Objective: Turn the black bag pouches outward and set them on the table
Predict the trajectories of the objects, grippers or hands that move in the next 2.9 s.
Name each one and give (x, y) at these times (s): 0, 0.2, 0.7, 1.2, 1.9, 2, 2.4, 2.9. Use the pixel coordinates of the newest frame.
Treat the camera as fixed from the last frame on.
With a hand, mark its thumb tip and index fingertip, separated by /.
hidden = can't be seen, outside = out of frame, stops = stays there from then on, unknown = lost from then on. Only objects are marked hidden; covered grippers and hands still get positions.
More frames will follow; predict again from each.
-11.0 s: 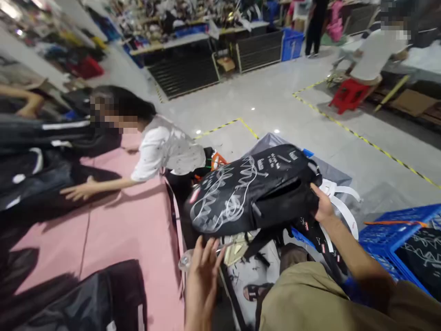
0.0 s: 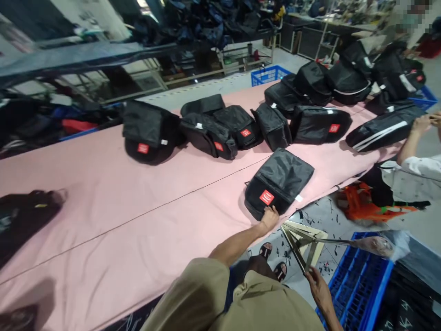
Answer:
white NEW YORK backpack with black lining: (279, 184) (279, 209) (252, 227) (287, 208) (264, 218) (261, 218) (267, 214) (312, 252)
left hand: (273, 216)/(274, 207) (270, 252)/(273, 241) (247, 251)/(264, 237) (282, 222)/(270, 200) (251, 249)/(245, 244) (246, 250)/(231, 239) (250, 227)/(258, 220) (283, 269)/(288, 267)
right hand: (306, 271)/(304, 266) (290, 248)/(285, 230) (272, 234)/(263, 219) (302, 210)/(306, 189) (285, 208)/(283, 186) (286, 208)/(281, 187) (263, 223)/(257, 200) (358, 284)/(353, 266)

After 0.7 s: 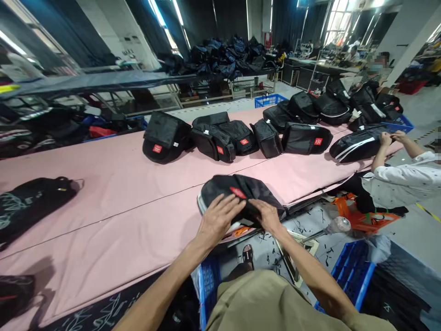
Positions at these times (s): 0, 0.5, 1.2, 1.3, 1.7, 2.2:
white NEW YORK backpack with black lining: (238, 200) (266, 188) (250, 201) (247, 201) (253, 198) (287, 229)
left hand: (231, 211)/(245, 202) (261, 197)/(255, 183) (238, 232)/(233, 230) (233, 232)/(222, 224) (239, 213)/(246, 208) (264, 249)/(269, 249)
right hand: (255, 212)/(248, 200) (276, 186)/(283, 176) (264, 186)/(264, 170) (265, 187)/(262, 171) (247, 200)/(243, 179) (314, 242)/(313, 230)

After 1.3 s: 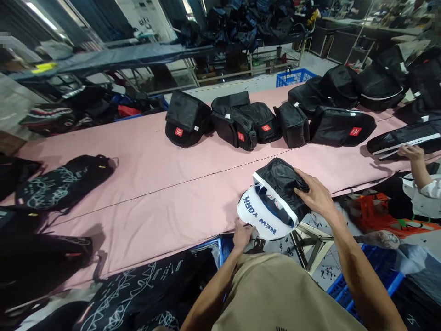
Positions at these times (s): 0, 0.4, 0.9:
white NEW YORK backpack with black lining: (272, 199) (278, 196) (316, 235)
left hand: (254, 227)/(242, 217) (261, 208)/(268, 203) (287, 249)/(291, 249)
right hand: (297, 189)/(295, 169) (275, 200)/(272, 177) (357, 261)/(355, 246)

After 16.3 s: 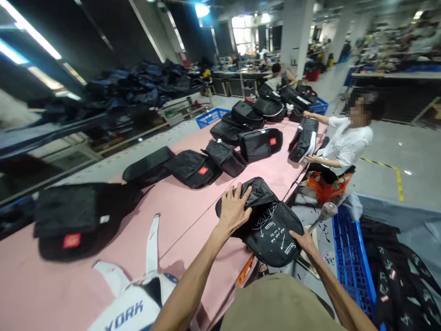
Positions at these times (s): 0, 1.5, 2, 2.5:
black Success backpack with red inner label: (260, 221) (317, 221) (320, 226) (314, 228)
left hand: (246, 207)/(249, 187) (321, 191)/(316, 196) (312, 215)/(305, 196) (300, 213)/(303, 195)
right hand: (289, 230)/(293, 225) (326, 192)/(331, 204) unknown

